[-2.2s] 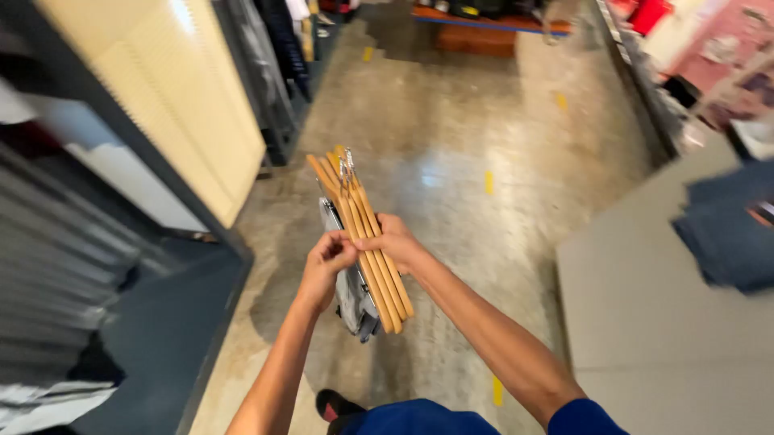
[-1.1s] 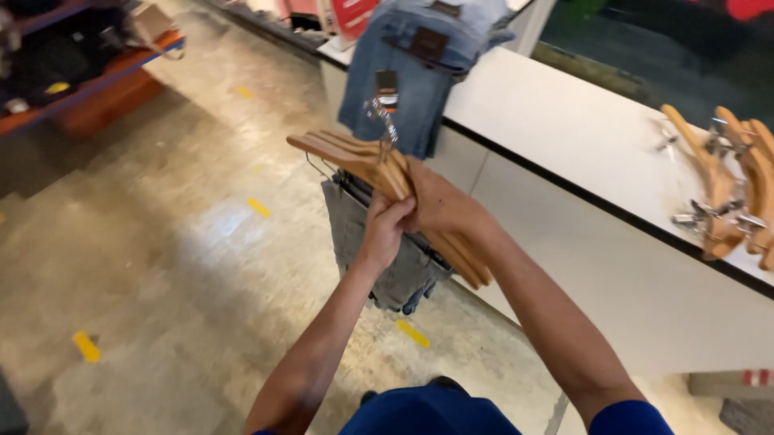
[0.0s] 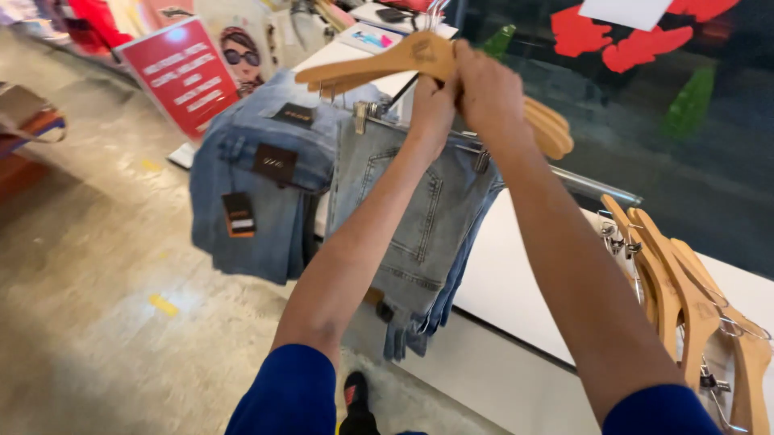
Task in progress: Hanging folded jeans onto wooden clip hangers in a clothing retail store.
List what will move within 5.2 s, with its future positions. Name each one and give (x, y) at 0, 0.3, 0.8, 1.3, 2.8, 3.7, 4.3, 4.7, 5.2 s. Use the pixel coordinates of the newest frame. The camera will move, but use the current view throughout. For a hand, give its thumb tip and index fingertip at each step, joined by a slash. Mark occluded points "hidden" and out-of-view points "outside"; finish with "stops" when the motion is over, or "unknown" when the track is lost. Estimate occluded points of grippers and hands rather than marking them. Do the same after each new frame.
stack of light-wash folded jeans: (411, 230) (404, 233) (403, 240) (392, 245) (384, 246) stops
wooden clip hanger: (417, 54) (430, 96) (434, 135) (427, 146) (423, 152) (423, 148) (427, 151) (428, 157) (438, 123)
left hand: (458, 70)/(461, 65) (455, 105)/(457, 105) (454, 142)/(459, 142) (431, 148)/(431, 149) (400, 153)/(398, 151) (399, 132)/(396, 122) (395, 153)/(400, 143) (395, 164)/(400, 153) (387, 147)/(392, 143)
right hand: (464, 81)/(462, 56) (455, 113)/(454, 94) (447, 146)/(444, 133) (453, 176)/(458, 167) (464, 186)/(468, 178) (464, 167)/(470, 165) (465, 189)/(467, 180) (461, 166)/(466, 161) (456, 146)/(462, 134)

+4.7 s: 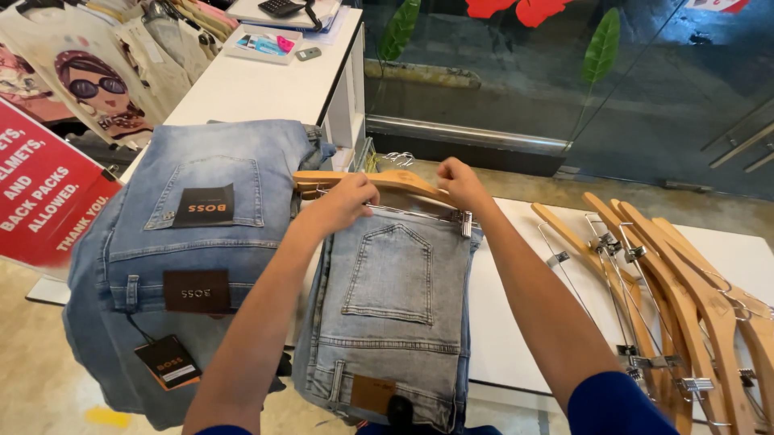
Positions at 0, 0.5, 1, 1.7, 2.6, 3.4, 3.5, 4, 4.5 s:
wooden clip hanger: (397, 181) (400, 142) (542, 164) (603, 264) (585, 285) stops
wooden clip hanger: hidden (397, 178) (397, 178) (397, 178) (394, 186) (390, 182) (392, 181) (415, 164) (450, 182)
left hand: (370, 217)/(374, 204) (355, 200)/(360, 195) (487, 191)/(501, 184) (566, 278)/(572, 283) (380, 207)/(372, 199) (353, 196)/(347, 196) (354, 191)/(348, 191) (368, 169)/(362, 157) (412, 166)/(410, 147)
right hand: (438, 182)/(441, 173) (429, 166)/(433, 150) (549, 218)/(576, 183) (605, 292)/(606, 270) (454, 218)/(450, 208) (450, 215)/(454, 199) (448, 214)/(455, 201) (473, 165)/(474, 157) (509, 171)/(514, 188)

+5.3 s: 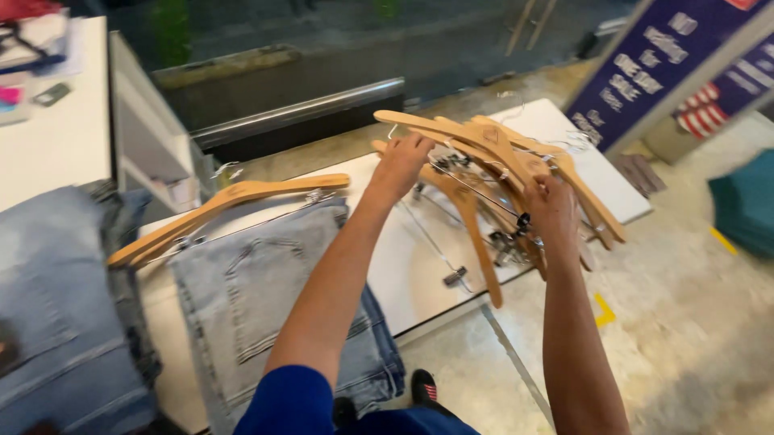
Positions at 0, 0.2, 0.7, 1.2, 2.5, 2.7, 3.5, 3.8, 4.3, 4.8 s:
wooden clip hanger: (496, 145) (497, 166) (504, 168) stops
wooden clip hanger: (242, 192) (242, 192) (242, 192) (242, 192) (219, 174) (219, 173) (230, 173) (231, 170) (222, 145) (340, 107)
left hand: (423, 157)/(431, 146) (440, 169)/(449, 157) (329, 209)/(318, 195) (247, 241)/(224, 239) (192, 208)/(182, 209) (195, 210)/(183, 213) (176, 196)/(170, 193) (157, 177)/(155, 180) (169, 191)/(166, 187) (268, 152)/(266, 137)
right hand: (527, 187)/(537, 177) (528, 202)/(535, 195) (343, 236)/(339, 210) (281, 237)/(279, 220) (290, 183)/(286, 174) (291, 180)/(287, 175) (289, 164)/(292, 168) (277, 143)/(284, 152) (282, 153)/(281, 148) (380, 142)/(382, 135)

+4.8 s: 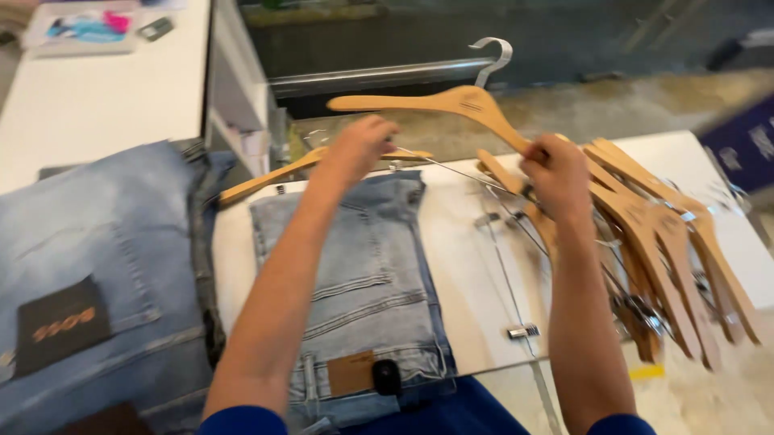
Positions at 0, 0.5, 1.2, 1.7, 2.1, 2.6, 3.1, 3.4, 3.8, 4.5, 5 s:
wooden clip hanger: (469, 103) (618, 200) (613, 208) stops
wooden clip hanger: (317, 156) (317, 156) (302, 149) (308, 153) (319, 163) (323, 162) (341, 179) (337, 177) (371, 133) outside (764, 223)
left hand: (392, 147)/(395, 130) (533, 178)/(547, 173) (295, 157)/(290, 147) (285, 187)/(277, 185) (280, 172)/(272, 172) (271, 142)/(267, 138) (284, 161)/(282, 147) (291, 224)/(294, 206) (392, 208)/(396, 143) (714, 275)/outside (720, 318)/(771, 259)
right hand: (523, 163)/(528, 155) (632, 248)/(641, 240) (372, 150)/(368, 148) (383, 164)/(376, 157) (382, 157)/(389, 150) (378, 111)/(375, 107) (393, 154)/(395, 163) (402, 187)/(402, 175) (424, 173)/(420, 153) outside (737, 270)/(754, 258)

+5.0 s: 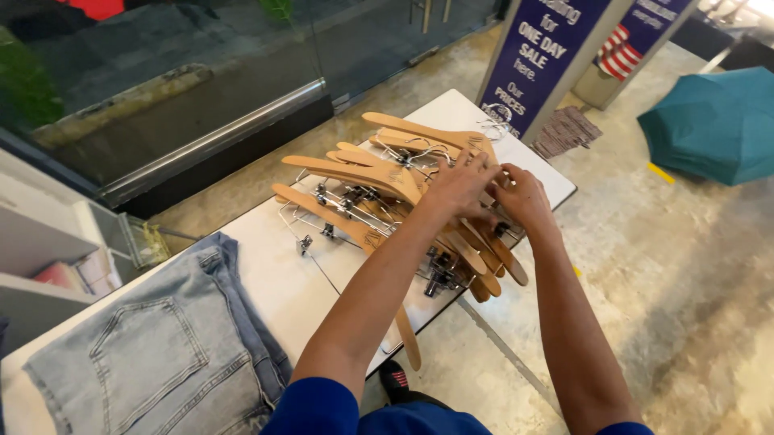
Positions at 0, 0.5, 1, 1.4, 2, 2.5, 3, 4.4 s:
left hand: (490, 229)/(500, 166) (399, 158)/(393, 135) (189, 259)/(163, 242) outside outside outside outside outside
right hand: (489, 184)/(500, 169) (401, 156)/(387, 127) (169, 260)/(134, 242) outside outside unknown

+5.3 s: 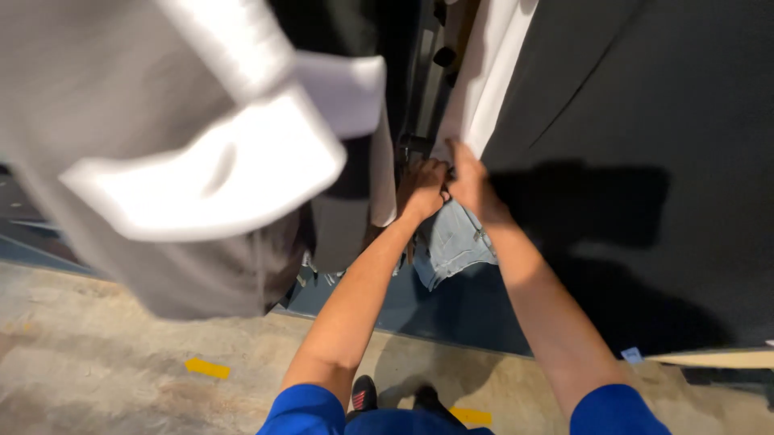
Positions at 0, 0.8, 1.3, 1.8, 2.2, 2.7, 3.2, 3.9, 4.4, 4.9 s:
bunch of wooden hangers with grey jeans: (453, 236) (496, 210) (427, 184) (427, 187) (431, 198) (491, 263) (607, 395) outside outside outside
left hand: (443, 190)/(447, 170) (426, 170)/(403, 140) (424, 168)/(417, 144) (438, 187)/(419, 157) (439, 197)/(420, 159) (504, 283)/(494, 232) outside/(637, 379) outside outside outside
right hand: (447, 171)/(449, 139) (490, 181)/(500, 168) (434, 151)/(433, 149) (430, 164)/(428, 161) (434, 172)/(433, 166) (494, 245)/(496, 235) (628, 392)/(636, 381) outside outside outside

